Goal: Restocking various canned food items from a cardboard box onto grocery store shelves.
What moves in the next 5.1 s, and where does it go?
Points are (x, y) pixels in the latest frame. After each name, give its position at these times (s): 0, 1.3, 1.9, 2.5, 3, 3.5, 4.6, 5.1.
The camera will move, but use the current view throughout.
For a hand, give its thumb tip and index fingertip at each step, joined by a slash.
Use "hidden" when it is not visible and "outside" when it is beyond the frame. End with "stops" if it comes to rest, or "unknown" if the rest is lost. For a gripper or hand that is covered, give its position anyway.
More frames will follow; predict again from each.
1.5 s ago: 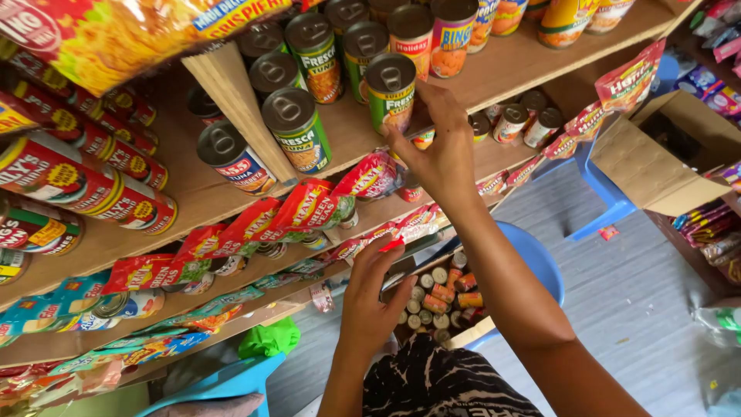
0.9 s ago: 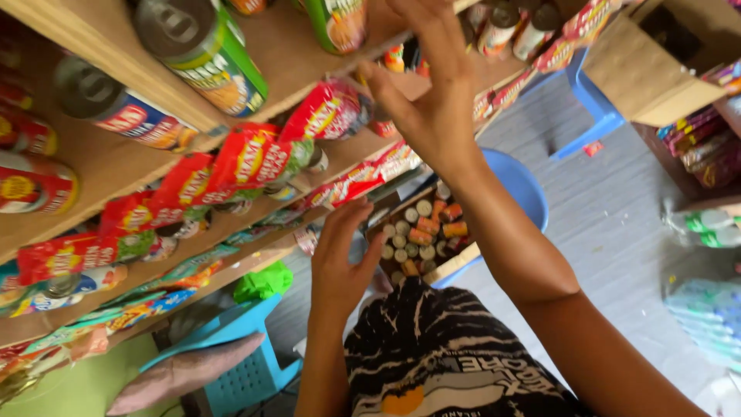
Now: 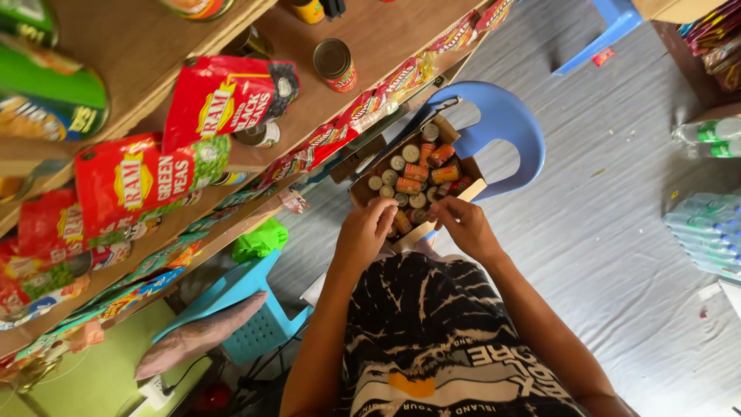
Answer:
orange Holiday can: (408, 185) (412, 192) (405, 201) outside outside outside outside outside
left hand: (394, 212)/(392, 203) (422, 206)/(403, 174) (411, 237)/(406, 208) (343, 268)/(292, 242) (340, 269)/(305, 239) (344, 265)/(316, 237) (352, 269)/(329, 244) (372, 234)/(378, 221)
right hand: (433, 210)/(431, 213) (446, 227)/(447, 218) (407, 223)/(415, 174) (204, 16)/outside (214, 14)/outside (196, 16)/outside (258, 7)/outside (419, 178)/(414, 168)

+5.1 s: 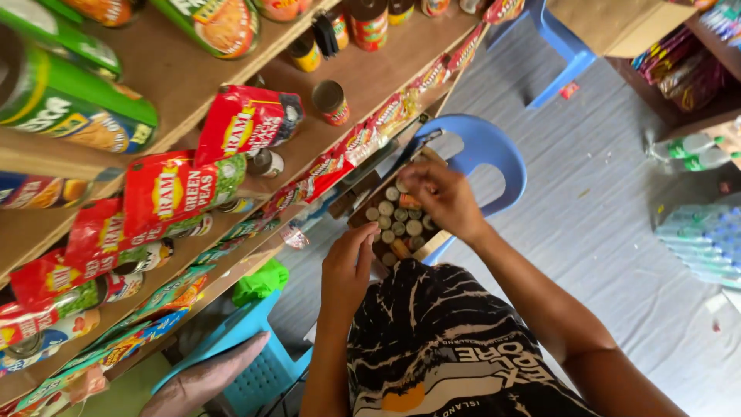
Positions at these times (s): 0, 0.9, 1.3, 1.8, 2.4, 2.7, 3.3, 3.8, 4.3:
orange Holiday can: (409, 202) (409, 202) (414, 208) (407, 199) (385, 213) (360, 151) outside hidden hidden
left hand: (370, 240)/(375, 227) (408, 211)/(414, 194) (400, 215)/(402, 198) (402, 226)/(392, 207) (397, 239)/(354, 201) (347, 272)/(270, 224) (305, 290)/(260, 265) (292, 288)/(254, 261) (291, 283)/(252, 256)
right hand: (409, 184)/(403, 175) (421, 220)/(419, 211) (420, 204)/(419, 198) (408, 205)/(417, 185) (399, 245)/(398, 195) (361, 208)/(360, 126) outside outside outside

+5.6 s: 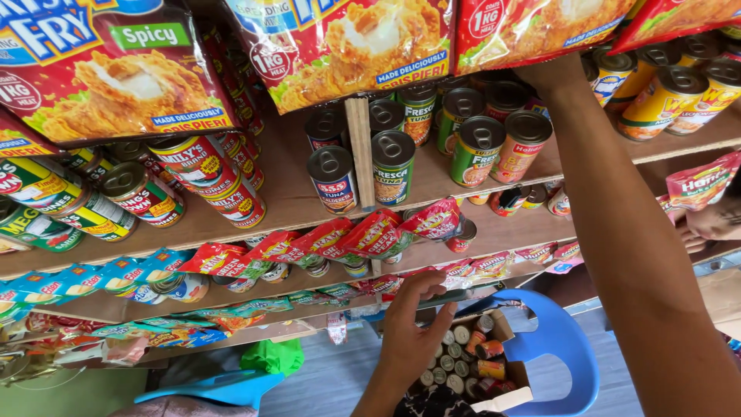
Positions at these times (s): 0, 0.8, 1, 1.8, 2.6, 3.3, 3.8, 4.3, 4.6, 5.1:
orange Argentina can with blue logo: (490, 349) (490, 349) (490, 349) (490, 349) (490, 349) (490, 349) (490, 349) (475, 335) (476, 332) (480, 317)
left hand: (454, 306)/(441, 275) (429, 302)/(417, 277) (415, 301)/(403, 297) (363, 219)/(340, 185) (361, 219)/(297, 168) (489, 338)/(491, 313) (491, 329)/(492, 308) (469, 337)/(474, 318) (464, 340)/(467, 322) (461, 338)/(461, 317)
right hand: (496, 42)/(508, 9) (531, 100)/(559, 83) (567, 194)/(577, 186) (461, 220)/(482, 201) (464, 261)/(475, 243) (491, 334)/(493, 332) (478, 340)/(491, 333) (471, 340)/(483, 326) (475, 337)/(485, 320) (477, 325)/(486, 298)

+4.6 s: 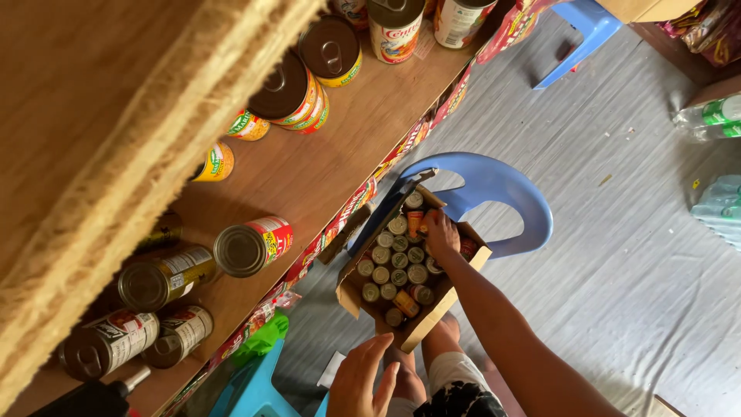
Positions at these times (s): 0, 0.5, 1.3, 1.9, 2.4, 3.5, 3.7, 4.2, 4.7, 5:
orange Argentina can with blue logo: (427, 225) (410, 268) outside outside outside outside hidden outside hidden hidden
left hand: (395, 366)/(386, 335) outside/(359, 398) outside unknown
right hand: (429, 237)/(429, 213) (409, 296)/(402, 259) outside outside outside unknown

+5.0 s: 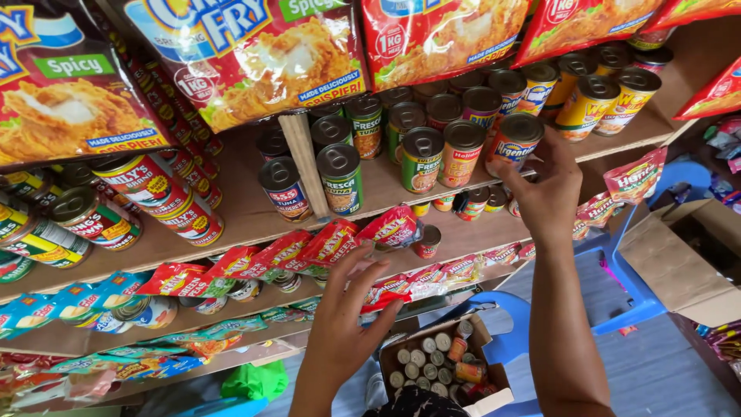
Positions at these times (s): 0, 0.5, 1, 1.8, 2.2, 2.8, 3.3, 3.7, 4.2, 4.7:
orange Argentina can with blue logo: (512, 145) (520, 121) (518, 121) (517, 120) (513, 129) stops
yellow-orange Argentina can: (468, 372) (468, 372) (468, 372) (468, 372) (468, 372) (468, 372) (468, 372) (456, 359) (461, 335) (487, 307)
left hand: (399, 303)/(385, 263) (416, 305)/(405, 266) (427, 309)/(417, 272) (434, 320)/(426, 281) (437, 322)/(429, 281) (463, 356)/(462, 329) (458, 364)/(453, 341) (435, 380)/(434, 355) (437, 360)/(442, 321) (488, 328)/(471, 283)
right hand: (494, 163)/(527, 126) (499, 143)/(538, 109) (496, 140)/(532, 108) (488, 141)/(530, 107) (494, 143)/(532, 118) (486, 350)/(490, 338) (466, 369)/(472, 354) (464, 363)/(466, 349) (462, 349)/(472, 325) (483, 323)/(499, 282)

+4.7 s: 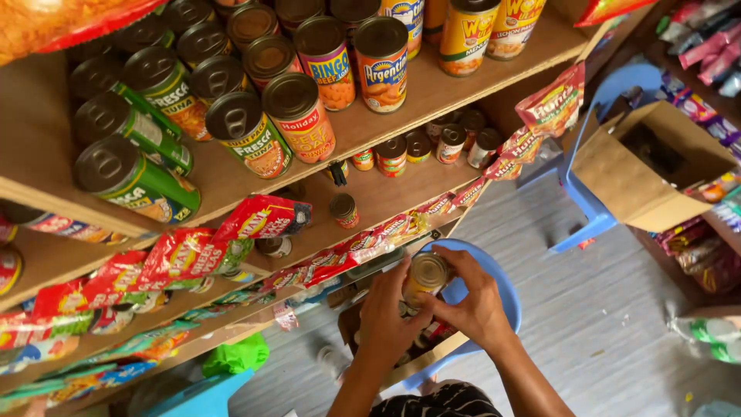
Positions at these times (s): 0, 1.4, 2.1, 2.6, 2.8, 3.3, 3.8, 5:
yellow-orange Argentina can: (425, 279) (469, 115) (444, 51) (440, 41) (433, 37) (442, 37) hidden hidden
left hand: (429, 301)/(405, 255) (482, 158)/(466, 103) (451, 88)/(447, 28) (440, 77)/(434, 17) (434, 69)/(426, 13) (440, 79)/(426, 2) (421, 278)/(407, 253) (395, 327)/(385, 311)
right hand: (423, 297)/(436, 247) (446, 160)/(483, 111) (430, 114)/(469, 50) (438, 104)/(463, 54) (435, 105)/(456, 57) (443, 123)/(460, 72) (429, 278)/(424, 264) (437, 307)/(434, 298)

